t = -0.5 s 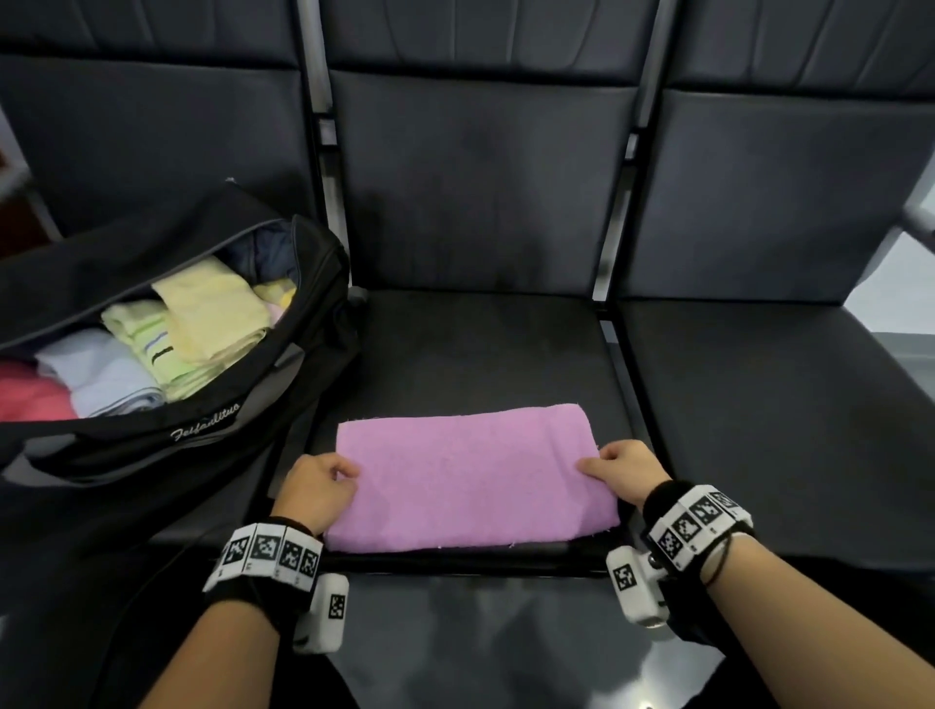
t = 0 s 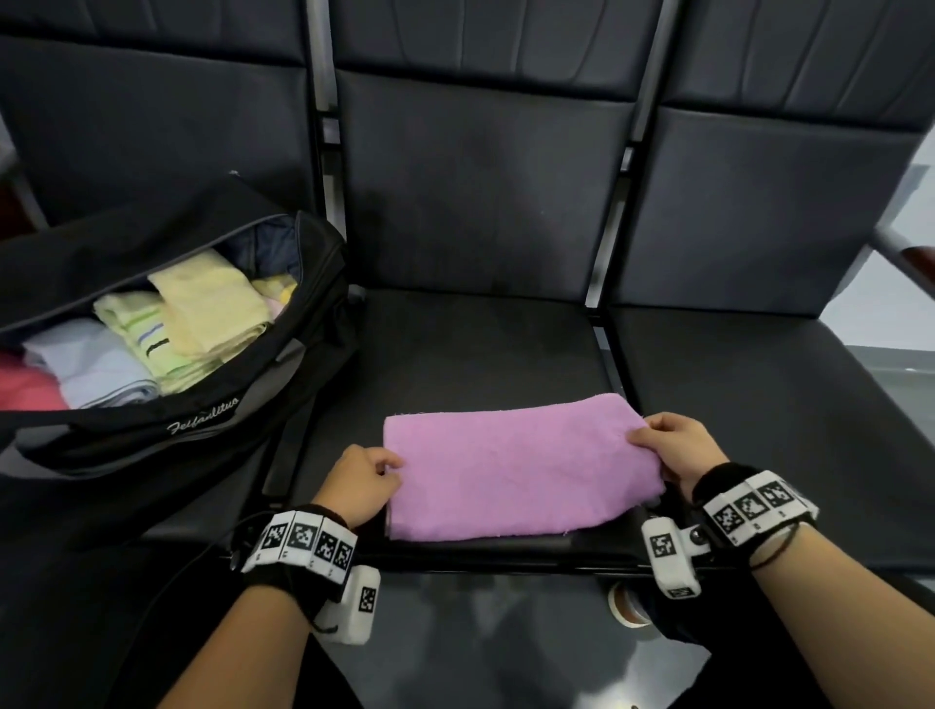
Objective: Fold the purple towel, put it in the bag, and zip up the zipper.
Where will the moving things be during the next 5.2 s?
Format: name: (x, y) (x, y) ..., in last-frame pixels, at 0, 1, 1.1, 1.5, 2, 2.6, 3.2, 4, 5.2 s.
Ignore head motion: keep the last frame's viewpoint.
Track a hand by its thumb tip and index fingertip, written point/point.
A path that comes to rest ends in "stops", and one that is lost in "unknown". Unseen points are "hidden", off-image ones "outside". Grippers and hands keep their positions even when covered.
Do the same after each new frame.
purple towel: (519, 471) (454, 470) (446, 470) (446, 466) (448, 456) (452, 456) (473, 479) (474, 500) (128, 326)
left hand: (393, 477)/(400, 464) (406, 467)/(422, 432) (393, 467)/(405, 432) (416, 490)/(435, 472) (448, 524)/(440, 484) (404, 501)/(414, 492) (422, 460)/(413, 466) (415, 463)/(403, 465) (174, 321)/(176, 316)
right hand: (630, 438)/(639, 438) (490, 491)/(473, 475) (483, 502)/(464, 484) (494, 535)/(463, 512) (510, 493)/(484, 484) (512, 490)/(492, 482) (515, 458)/(521, 460) (515, 476)/(521, 477) (209, 337)/(214, 310)

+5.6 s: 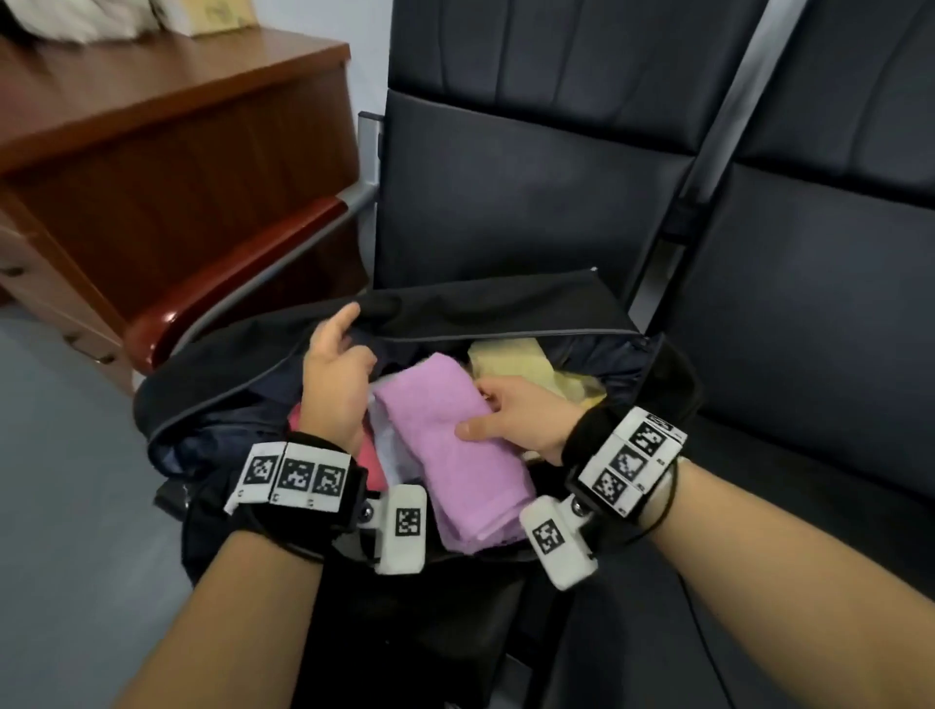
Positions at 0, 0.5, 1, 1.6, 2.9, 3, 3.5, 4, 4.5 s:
purple towel: (456, 450) (422, 425) (382, 458) (382, 458) (382, 458) (382, 458) hidden hidden hidden
black duffel bag: (402, 424) (409, 432) (423, 424) (426, 428) (453, 419) (456, 422) (433, 435) (439, 435) (396, 457)
left hand: (363, 365)/(356, 314) (339, 419)/(358, 401) (153, 489)/(166, 466) (175, 475)/(179, 491) (217, 496)/(228, 510) (192, 485)/(210, 493) (141, 478)/(159, 466) (321, 450)/(316, 450) (496, 450)/(479, 429)
right hand: (457, 432)/(453, 412) (431, 462)/(425, 402) (289, 481)/(285, 462) (322, 546)/(336, 543) (280, 467)/(273, 490) (307, 449)/(307, 473) (402, 421)/(414, 445) (459, 407)/(479, 431) (604, 378)/(617, 400)

